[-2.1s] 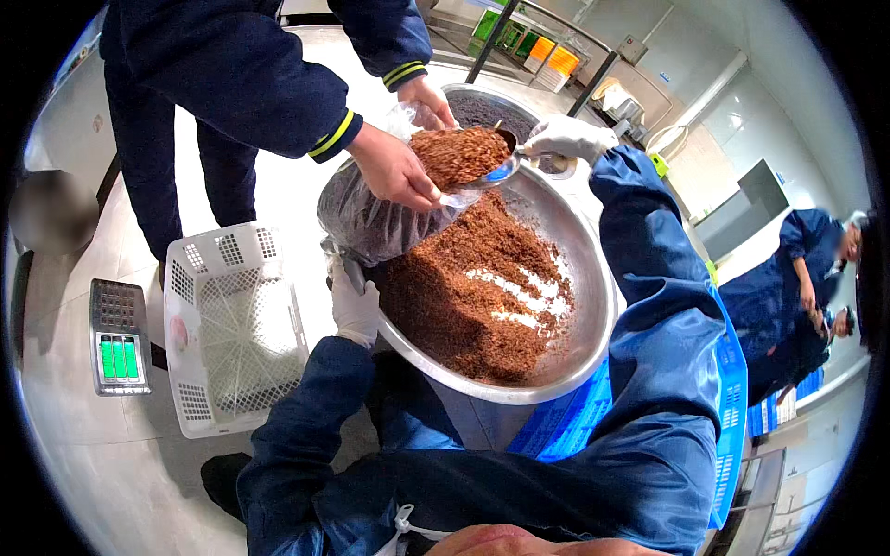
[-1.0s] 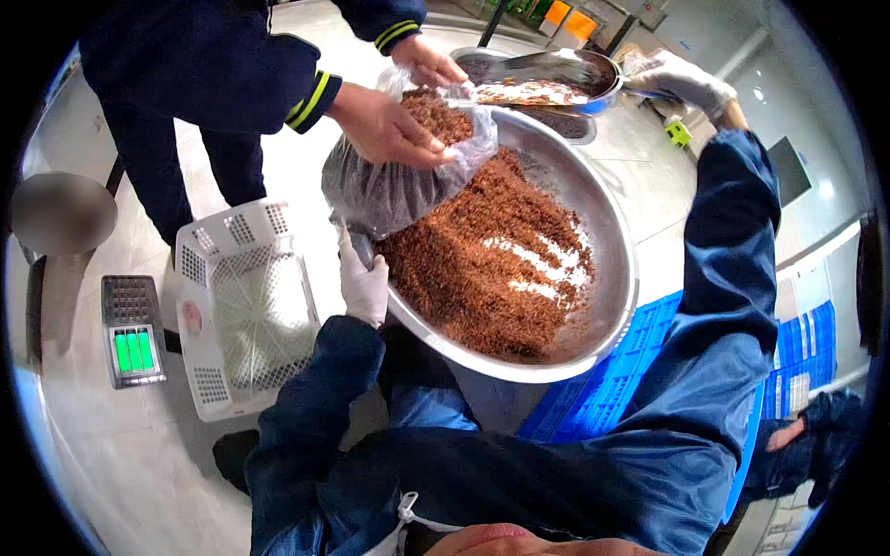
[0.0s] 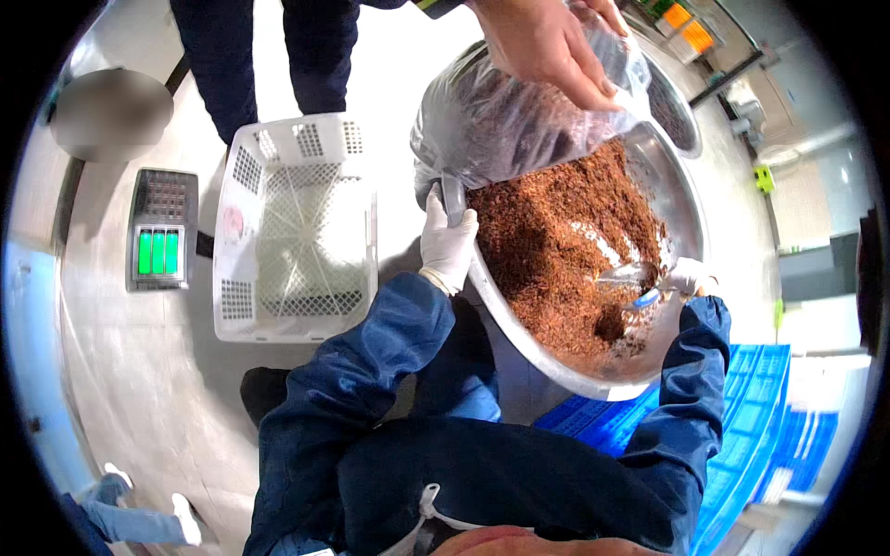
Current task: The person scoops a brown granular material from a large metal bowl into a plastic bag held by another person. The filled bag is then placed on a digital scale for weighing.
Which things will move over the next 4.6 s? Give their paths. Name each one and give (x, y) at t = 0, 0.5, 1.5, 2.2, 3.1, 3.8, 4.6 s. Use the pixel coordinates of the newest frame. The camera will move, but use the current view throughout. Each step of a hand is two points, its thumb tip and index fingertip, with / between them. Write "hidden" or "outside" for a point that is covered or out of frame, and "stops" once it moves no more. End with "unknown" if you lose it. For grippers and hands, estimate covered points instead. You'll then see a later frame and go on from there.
metal scoop: (629, 284) (623, 300) (622, 284) (626, 287) (640, 305) (528, 239) (558, 251)
left hand: (470, 211)/(441, 188) (479, 220)/(466, 219) (487, 224)/(471, 220) (489, 232)/(471, 227) (464, 270)/(454, 281) (465, 286)/(444, 278) (268, 318)/(287, 342)
right hand: (663, 286)/(671, 287) (651, 311)/(662, 312) (652, 285)/(662, 278) (660, 293)/(670, 299) (672, 320)/(674, 318) (554, 253)/(550, 251) (590, 278)/(588, 270)

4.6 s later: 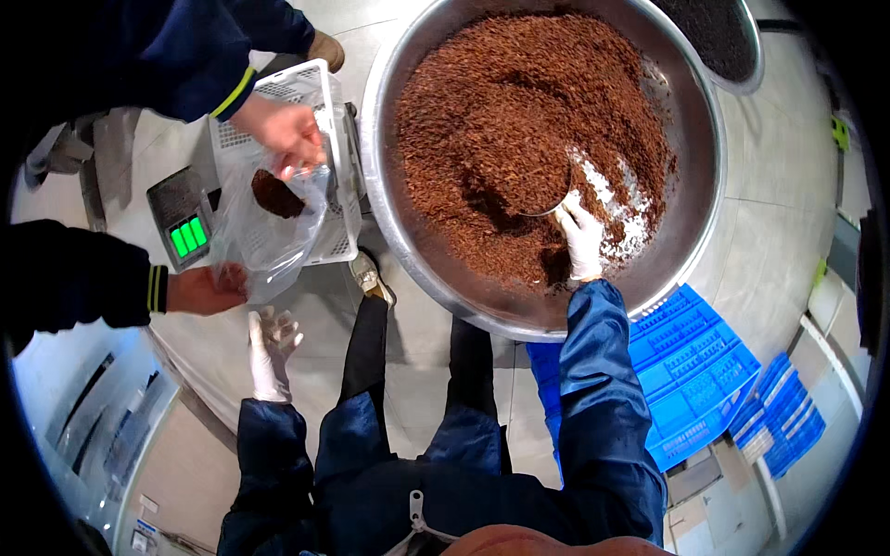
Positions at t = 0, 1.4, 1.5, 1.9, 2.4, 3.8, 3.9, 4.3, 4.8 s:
metal scoop: (528, 178) (364, 245) (345, 232) (316, 213) (305, 221) (487, 185) (489, 191) (536, 191) (576, 184)
clear plastic bag: (271, 215) (336, 262) (327, 254) (309, 215) (312, 204) (295, 232) stops
left hand: (252, 316)/(273, 308) (334, 267)/(351, 276) (330, 262)/(343, 272) (349, 245)/(362, 264) (351, 230)/(366, 239) (420, 271)/(418, 266) (416, 276)/(418, 267) (335, 315)/(340, 310) (330, 314)/(337, 332)
right hand: (558, 215)/(561, 203) (426, 251)/(440, 233) (402, 237)/(423, 219) (301, 182)/(317, 165) (353, 228)/(392, 213) (524, 209)/(526, 204) (527, 213)/(528, 208) (562, 226)/(560, 218) (594, 245)/(584, 246)

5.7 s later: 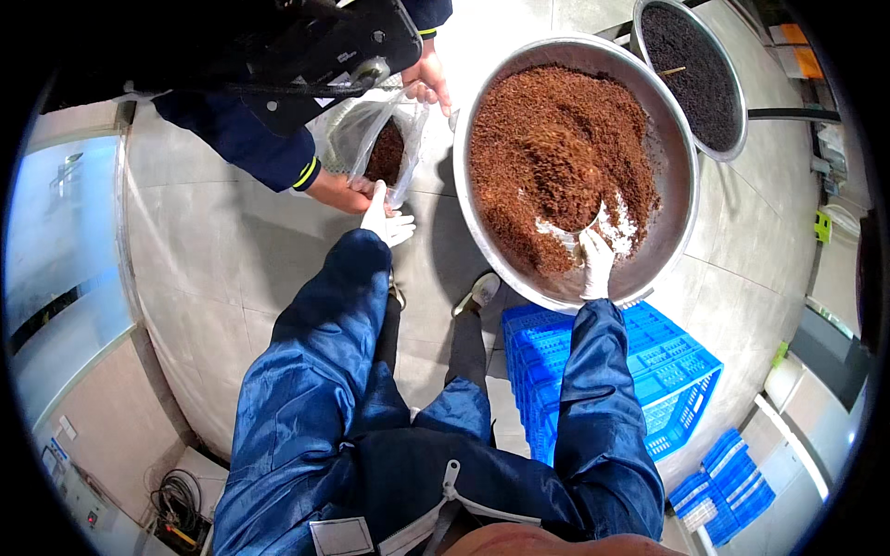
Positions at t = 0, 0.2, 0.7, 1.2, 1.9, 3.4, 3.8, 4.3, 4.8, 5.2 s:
metal scoop: (567, 192) (544, 183) (446, 158) (396, 136) (476, 172) (586, 241) (540, 166) (533, 158) (539, 166) (565, 175)
clear plastic bag: (378, 146) (378, 146) (389, 165) (400, 150) (376, 174) stops
left hand: (380, 183)/(402, 213) (408, 201)/(402, 212) (363, 143)/(355, 134) (373, 133)/(370, 137) (407, 270)/(394, 243) (331, 254)/(332, 264) (338, 254)/(334, 259) (343, 264)/(341, 272) (342, 272)/(339, 278) (337, 249)/(309, 248)
right hand: (582, 235)/(579, 232) (573, 228)/(570, 223) (488, 180)/(495, 184) (415, 95)/(420, 84) (530, 206)/(533, 220) (607, 262)/(611, 266) (552, 189)/(557, 187) (545, 182)/(549, 180) (556, 206)/(557, 203) (572, 215)/(569, 213)

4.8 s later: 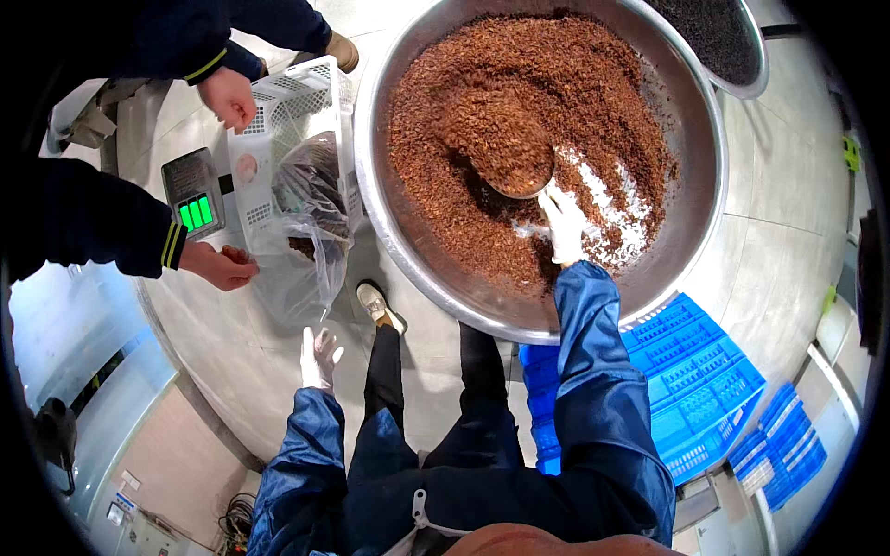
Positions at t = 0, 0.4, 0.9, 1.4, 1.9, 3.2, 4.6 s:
metal scoop: (509, 153) (541, 160) (523, 229) (381, 284) (324, 267) (348, 281) (358, 282)
clear plastic bag: (309, 222) (309, 222) (309, 222) (306, 227) (299, 214) (319, 216) (323, 209)
left hand: (306, 331)/(314, 329) (289, 315)/(274, 310) (302, 281)/(274, 271) (291, 274)/(269, 257) (289, 267)/(286, 253) (276, 293)/(306, 282) (281, 284)/(326, 271)
right hand: (540, 200)/(543, 195) (559, 212)/(556, 209) (546, 294)/(546, 290) (435, 335)/(437, 324) (360, 288)/(385, 284) (391, 322)/(413, 314) (407, 325)/(421, 308)

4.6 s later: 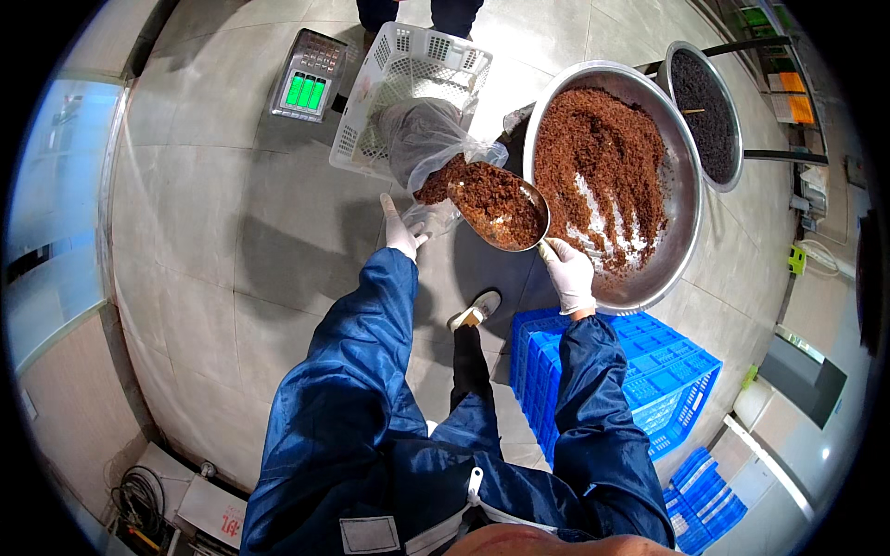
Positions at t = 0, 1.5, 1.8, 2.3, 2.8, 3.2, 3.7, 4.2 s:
metal scoop: (501, 208) (510, 221) (515, 223) (554, 230) (608, 253) (637, 226) (575, 139) (493, 118)
clear plastic bag: (431, 156) (429, 162) (431, 163) (436, 163) (430, 143) (460, 86) (459, 121) (461, 114)
left hand: (380, 196)/(403, 210) (371, 211)/(403, 229) (374, 211)/(406, 229) (396, 204)/(432, 219) (393, 164)/(396, 165) (404, 106)/(414, 102) (433, 159)/(454, 174) (440, 125)/(421, 132)
right hand: (543, 246)/(546, 241) (559, 250)/(565, 250) (566, 258)/(569, 256) (594, 282)/(593, 279) (624, 301)/(621, 299) (658, 275)/(655, 273) (619, 180)/(616, 189) (507, 129)/(505, 132)

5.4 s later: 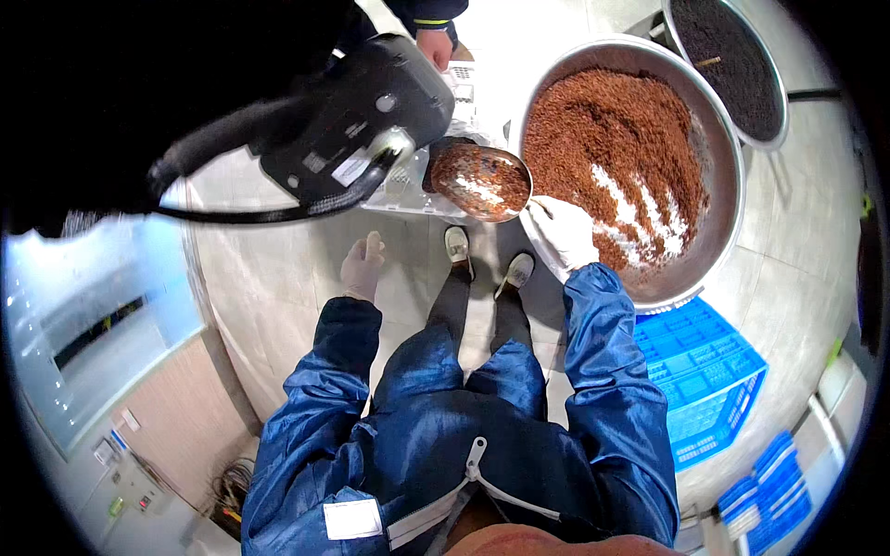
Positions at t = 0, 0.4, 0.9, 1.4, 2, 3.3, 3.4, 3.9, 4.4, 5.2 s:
metal scoop: (481, 182) (505, 183) (653, 185) (611, 205) (650, 236) (642, 149) (627, 160) (700, 223) (699, 131) (704, 209)
left hand: (372, 232)/(381, 246) (389, 260)/(396, 275) (389, 262)/(399, 279) (418, 282)/(422, 296) (500, 245)/(492, 249) (498, 150)/(483, 147) stops
right hand: (535, 208)/(535, 202) (560, 213)/(561, 204) (671, 245)/(659, 249) (615, 234)/(596, 237) (645, 273)/(642, 280) (644, 191)/(649, 189) (641, 202)/(644, 199) (683, 245)/(679, 246) (720, 150)/(721, 157) (729, 228)/(728, 230)

